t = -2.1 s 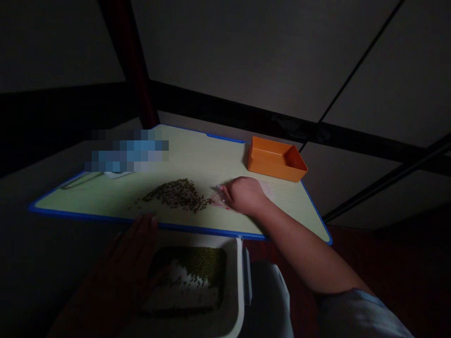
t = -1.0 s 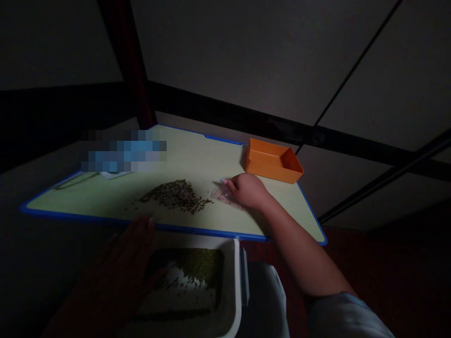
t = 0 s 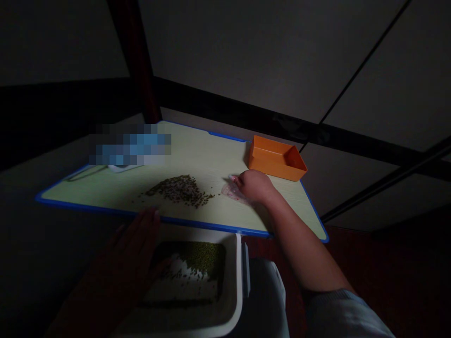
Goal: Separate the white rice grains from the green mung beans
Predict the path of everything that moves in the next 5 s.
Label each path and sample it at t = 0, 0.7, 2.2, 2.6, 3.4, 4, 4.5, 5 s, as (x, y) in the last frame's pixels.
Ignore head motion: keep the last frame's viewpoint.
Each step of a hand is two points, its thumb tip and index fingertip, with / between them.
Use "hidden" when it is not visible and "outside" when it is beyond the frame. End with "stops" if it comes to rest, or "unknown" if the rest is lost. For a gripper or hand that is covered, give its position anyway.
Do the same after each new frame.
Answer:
clear pink plastic protractor: (232, 192) (224, 193) (227, 190) (226, 192) (226, 191) (223, 192) (224, 194) (219, 191)
right hand: (231, 179)/(240, 186) (224, 180)/(233, 190) (227, 177)/(235, 187) (226, 177)/(235, 188) (225, 176)/(234, 187) (224, 178)/(232, 189) (223, 178)/(233, 188) (220, 178)/(229, 189)

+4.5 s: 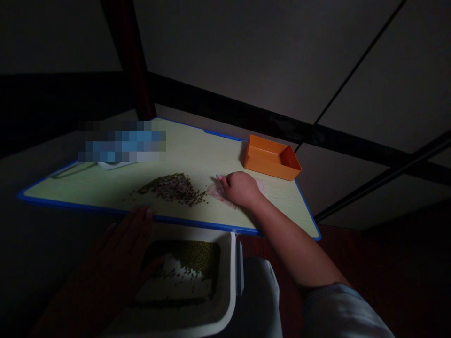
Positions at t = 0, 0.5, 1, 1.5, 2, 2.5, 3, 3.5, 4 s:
clear pink plastic protractor: (218, 192) (214, 190) (214, 189) (213, 188) (218, 186) (218, 193) (220, 195) (233, 188) (233, 175)
right hand: (218, 177)/(228, 187) (215, 177)/(224, 188) (213, 178)/(223, 188) (218, 178)/(224, 186) (221, 175)/(221, 173) (216, 185)/(217, 188) (220, 192)/(218, 191) (232, 184)/(233, 183) (235, 170)/(232, 164)

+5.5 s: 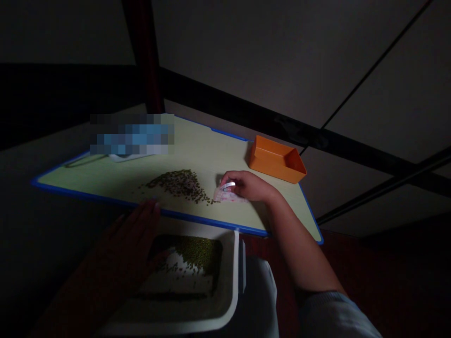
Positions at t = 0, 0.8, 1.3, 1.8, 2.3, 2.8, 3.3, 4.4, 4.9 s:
clear pink plastic protractor: (228, 194) (232, 200) (232, 200) (235, 196) (233, 195) (242, 183) (232, 189) (229, 197) (226, 201)
right hand: (233, 190)/(222, 189) (232, 196)/(227, 194) (233, 195)/(225, 194) (237, 192)/(231, 190) (237, 190)/(232, 188) (243, 180)/(244, 179) (235, 182)/(233, 181) (230, 192)/(225, 192) (226, 195)/(224, 193)

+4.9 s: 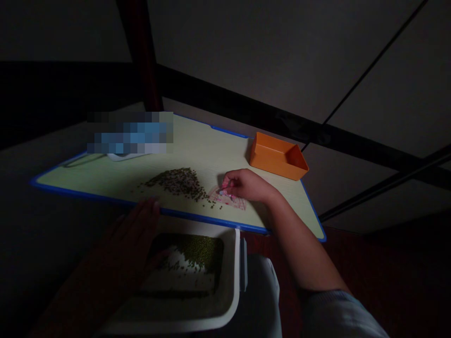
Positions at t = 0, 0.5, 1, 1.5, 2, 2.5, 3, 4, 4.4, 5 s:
clear pink plastic protractor: (226, 199) (224, 201) (222, 205) (222, 206) (217, 209) (218, 211) (219, 213) (227, 205) (214, 207) (225, 195)
right hand: (226, 193)/(224, 191) (223, 195)/(221, 193) (220, 199)/(221, 197) (220, 200)/(220, 198) (217, 203)/(217, 201) (213, 205)/(214, 204) (213, 208)/(215, 205) (222, 200)/(224, 197) (208, 199)/(209, 198) (225, 190)/(223, 189)

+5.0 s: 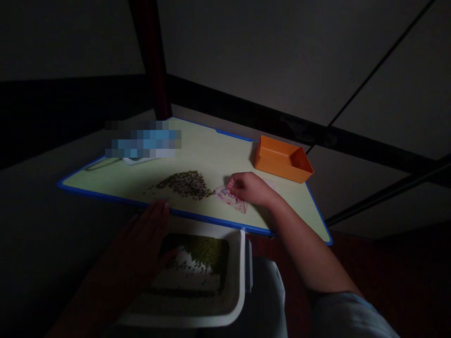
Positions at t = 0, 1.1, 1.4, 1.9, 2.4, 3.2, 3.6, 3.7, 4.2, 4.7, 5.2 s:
clear pink plastic protractor: (231, 197) (231, 194) (240, 196) (238, 197) (232, 204) (240, 199) (237, 196) (240, 191) (246, 182) (231, 190) (237, 200)
right hand: (230, 192)/(229, 191) (229, 188)/(228, 188) (241, 190)/(237, 191) (236, 191)/(234, 192) (230, 199)/(232, 197) (240, 194)/(241, 193) (239, 189)/(239, 189) (241, 185)/(241, 184) (243, 175)/(247, 177) (232, 183)/(231, 184) (234, 193)/(234, 193)

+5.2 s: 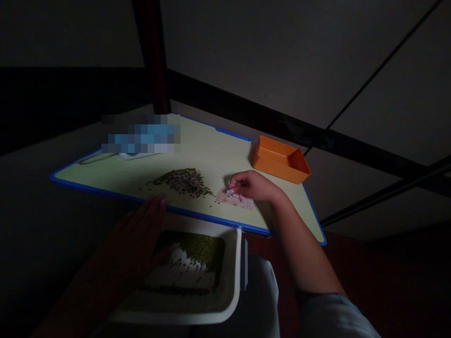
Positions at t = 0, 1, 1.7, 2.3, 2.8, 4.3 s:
clear pink plastic protractor: (235, 199) (232, 196) (231, 192) (228, 190) (230, 195) (229, 191)

